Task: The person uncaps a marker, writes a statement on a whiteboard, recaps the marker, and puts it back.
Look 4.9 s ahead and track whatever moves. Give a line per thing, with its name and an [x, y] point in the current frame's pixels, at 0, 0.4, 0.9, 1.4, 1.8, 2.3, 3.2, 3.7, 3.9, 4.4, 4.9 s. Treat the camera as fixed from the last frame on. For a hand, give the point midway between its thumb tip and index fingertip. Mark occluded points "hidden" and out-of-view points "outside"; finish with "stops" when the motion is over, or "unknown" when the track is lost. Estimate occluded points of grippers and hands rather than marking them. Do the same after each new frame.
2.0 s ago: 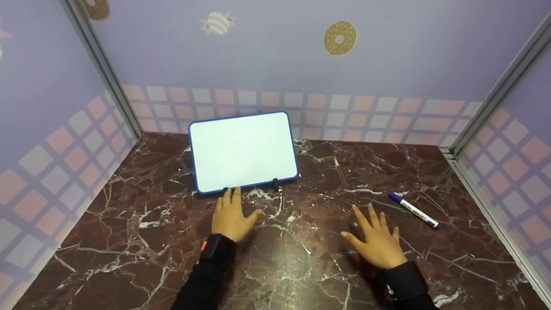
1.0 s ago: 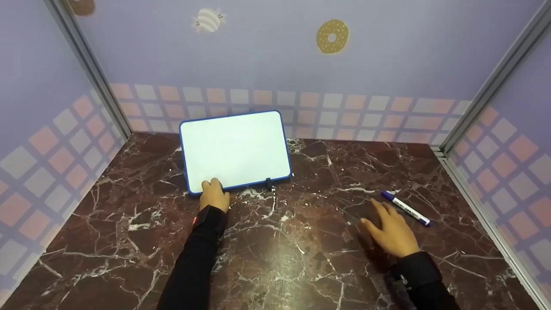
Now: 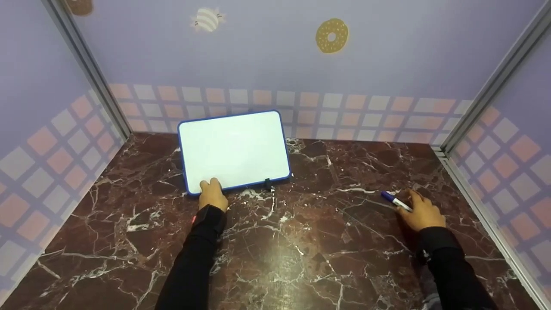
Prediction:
blue-framed whiteboard: [234, 152] [234, 152] [235, 154] [237, 157] [241, 161] [249, 168] [271, 180] [282, 186] [284, 188] [288, 190] [294, 192]
white and blue marker: [408, 208] [408, 208] [409, 205] [406, 199] [399, 199] [383, 203] [366, 215] [361, 222] [360, 224] [354, 230] [351, 233]
blue marker cap: [387, 196] [388, 196] [391, 191] [388, 184] [379, 186] [362, 191] [343, 205] [338, 213] [336, 214] [331, 222] [328, 225]
left hand: [217, 190] [218, 191] [218, 193] [218, 197] [221, 203] [227, 210] [241, 222] [250, 228] [254, 230] [258, 233] [262, 236]
right hand: [401, 196] [404, 205] [407, 204] [402, 196] [395, 196] [379, 202] [363, 214] [360, 221] [359, 223] [353, 230] [350, 232]

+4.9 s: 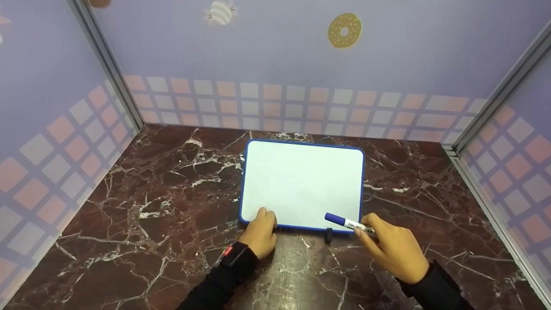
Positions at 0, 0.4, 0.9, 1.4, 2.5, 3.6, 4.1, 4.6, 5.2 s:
white and blue marker: [358, 226] [355, 227] [353, 226] [339, 223] [324, 230] [327, 229] [327, 233] [395, 205] [391, 205]
blue marker cap: [335, 219] [332, 219] [330, 219] [314, 217] [305, 227] [308, 228] [306, 232] [233, 192] [202, 205]
left hand: [270, 227] [271, 227] [273, 226] [275, 223] [306, 226] [308, 227] [301, 226] [231, 187] [200, 202]
right hand: [356, 227] [353, 227] [351, 226] [336, 223] [320, 227] [323, 230] unknown

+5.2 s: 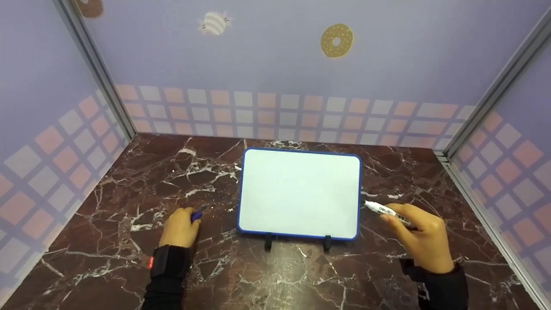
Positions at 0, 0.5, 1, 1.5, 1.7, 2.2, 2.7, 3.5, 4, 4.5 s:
white and blue marker: [388, 212] [381, 214] [376, 214] [363, 218] [356, 221] [339, 231] [335, 231] [345, 231] [348, 239] [359, 232]
blue marker cap: [196, 215] [192, 223] stops
left hand: [194, 212] [188, 221] [189, 204] [274, 208] [310, 226] [328, 225] [314, 225] [325, 226] [329, 231] [288, 195]
right hand: [380, 210] [374, 213] [369, 214] [358, 218] [350, 220] [331, 228] [338, 223] [329, 230] [327, 232] [339, 222]

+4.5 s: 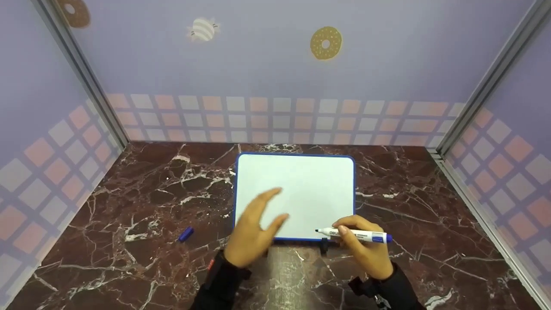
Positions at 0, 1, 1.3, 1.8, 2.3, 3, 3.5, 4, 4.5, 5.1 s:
white and blue marker: [354, 234] [350, 231] [329, 219] [282, 188] [271, 185] [268, 187] [267, 192] [266, 201] [268, 194] [277, 193]
left hand: [282, 199] [233, 197] stops
right hand: [334, 225] [327, 221] [305, 210] [264, 181] [256, 179] [253, 180] [252, 186] [252, 196] [254, 188] [262, 187]

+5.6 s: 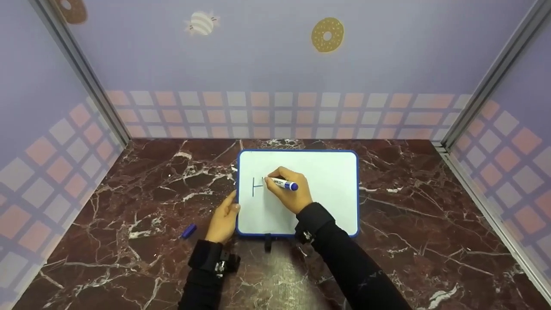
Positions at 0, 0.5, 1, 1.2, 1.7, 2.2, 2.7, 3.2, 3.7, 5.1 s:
white and blue marker: [282, 183] [280, 186] [280, 196] [281, 199] [285, 194] [283, 195] [288, 194] [286, 192] [284, 194] [294, 185]
right hand: [265, 176] [264, 180] [265, 191] [265, 193] [268, 188] [267, 189] [272, 188] [270, 185] [266, 188] [278, 179]

